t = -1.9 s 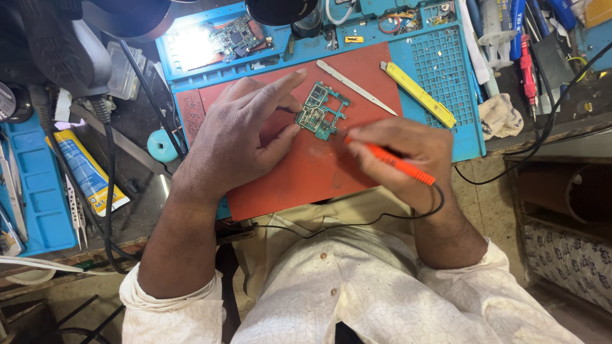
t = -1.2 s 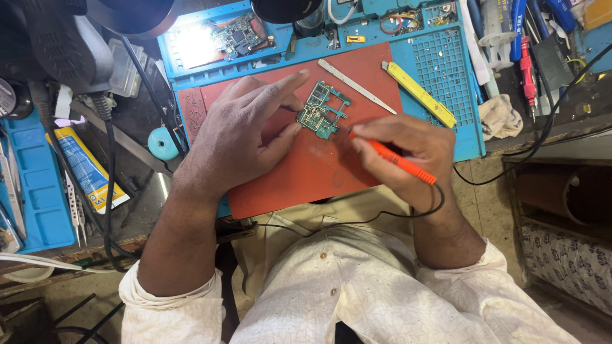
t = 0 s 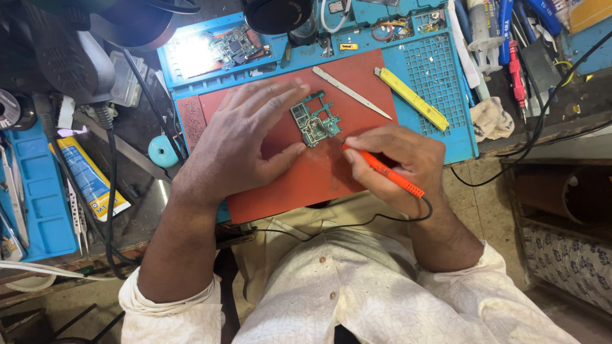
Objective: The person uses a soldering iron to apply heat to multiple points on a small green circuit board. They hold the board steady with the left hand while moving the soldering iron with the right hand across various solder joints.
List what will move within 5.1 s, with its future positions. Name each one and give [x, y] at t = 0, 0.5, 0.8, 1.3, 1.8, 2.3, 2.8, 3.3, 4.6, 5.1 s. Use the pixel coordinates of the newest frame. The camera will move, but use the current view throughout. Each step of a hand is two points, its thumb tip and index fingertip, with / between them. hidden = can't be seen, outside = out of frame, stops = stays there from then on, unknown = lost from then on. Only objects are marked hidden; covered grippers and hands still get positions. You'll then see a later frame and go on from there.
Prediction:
orange-handled soldering iron: [376, 165] [382, 168] [381, 170] [379, 166] [384, 159] [388, 166] [390, 163] [386, 159] stops
left hand: [304, 149]/[306, 82] [300, 144]/[299, 104] stops
right hand: [351, 156]/[352, 142] [355, 159]/[356, 146] [356, 161]/[357, 148] [357, 158]/[356, 144] [359, 157]/[358, 143] [364, 160]/[361, 146] [366, 157]/[366, 143] [362, 158]/[360, 144] stops

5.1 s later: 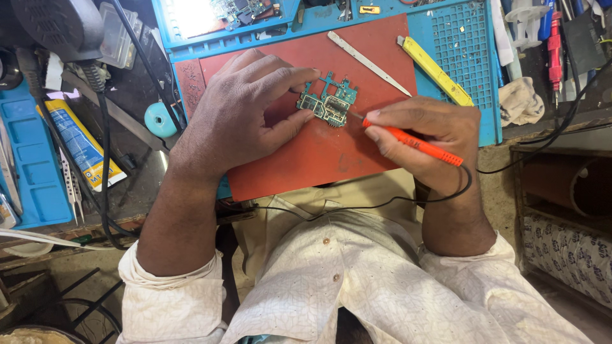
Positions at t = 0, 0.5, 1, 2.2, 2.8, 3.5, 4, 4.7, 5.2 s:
orange-handled soldering iron: [402, 138] [407, 136] [409, 136] [412, 142] [408, 149] [396, 154] [397, 150] [389, 153] [392, 155]
left hand: [309, 117]/[311, 74] [308, 118]/[312, 75] [308, 118]/[312, 78] [308, 120]/[312, 77] [313, 126]/[313, 81] [313, 132]/[317, 93] [313, 132]/[317, 92] [308, 135]/[318, 78] [318, 148]/[316, 91]
right hand: [373, 134]/[374, 117] [378, 132]/[377, 117] [382, 134]/[381, 119] [386, 137]/[387, 121] [381, 143]/[384, 125] [373, 143]/[376, 127] [371, 143]/[372, 126] stops

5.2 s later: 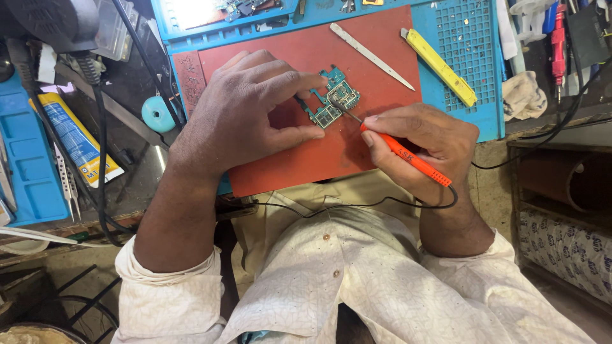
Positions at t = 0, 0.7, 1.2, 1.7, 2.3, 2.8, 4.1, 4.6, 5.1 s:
orange-handled soldering iron: [395, 147] [397, 139] [402, 137] [401, 137] [407, 133] [413, 129] [411, 134] [412, 129] [404, 134]
left hand: [320, 140]/[318, 82] [318, 140]/[316, 85] [317, 133]/[317, 88] [316, 131]/[314, 70] [318, 131]/[321, 73] [322, 127]/[323, 72] stops
right hand: [370, 134]/[373, 120] [372, 128]/[375, 113] [374, 128]/[377, 114] [375, 127]/[378, 110] [381, 127]/[382, 111] [387, 120]/[390, 103] [389, 121]/[394, 107] [385, 122]/[389, 108] [384, 122]/[387, 106]

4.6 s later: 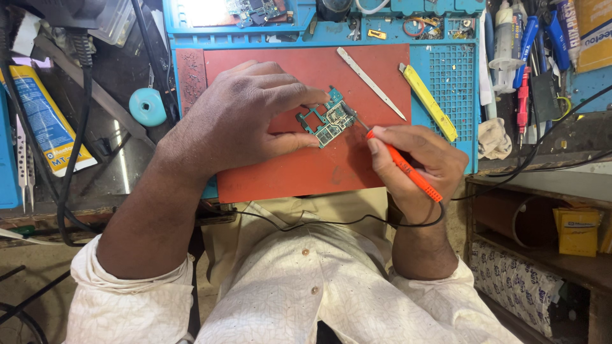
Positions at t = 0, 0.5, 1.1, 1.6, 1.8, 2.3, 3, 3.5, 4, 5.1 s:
orange-handled soldering iron: [395, 158] [387, 162] [392, 160] [386, 167] [387, 167] [391, 161] [391, 165] [401, 159] [412, 152] [388, 161]
left hand: [314, 149]/[322, 95] [312, 144]/[321, 93] [313, 147]/[321, 94] [313, 147]/[323, 96] [313, 147]/[321, 96] [312, 148]/[320, 96] [313, 145]/[321, 93] [311, 145]/[320, 94] [322, 149]/[330, 74] [286, 119]/[321, 57]
right hand: [371, 147]/[377, 135] [370, 147]/[374, 133] [368, 148]/[374, 135] [369, 153]/[373, 139] [369, 154]/[373, 138] [367, 152]/[370, 138] [372, 151]/[377, 137] [377, 144]/[382, 131] [398, 134]/[391, 121] [363, 153]/[367, 135]

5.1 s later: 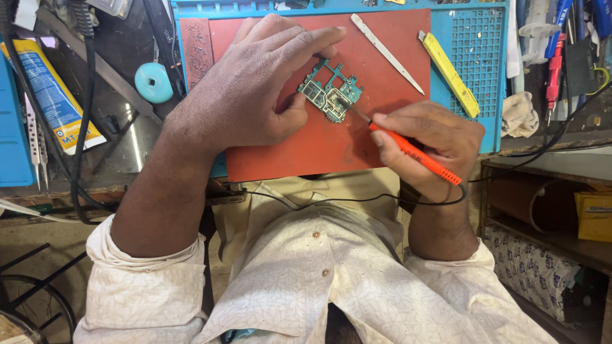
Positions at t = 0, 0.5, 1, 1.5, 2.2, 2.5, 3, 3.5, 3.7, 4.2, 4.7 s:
orange-handled soldering iron: [403, 144] [397, 150] [394, 147] [393, 151] [398, 146] [395, 151] [393, 151] [394, 148] [393, 148] [387, 154] [392, 146]
right hand: [376, 137]/[380, 117] [373, 138]/[377, 118] [369, 137]/[371, 119] [371, 136]/[374, 118] [371, 136]/[375, 118] [370, 140]/[373, 122] [369, 137]/[373, 121] [368, 138]/[371, 122] [367, 138]/[370, 122] stops

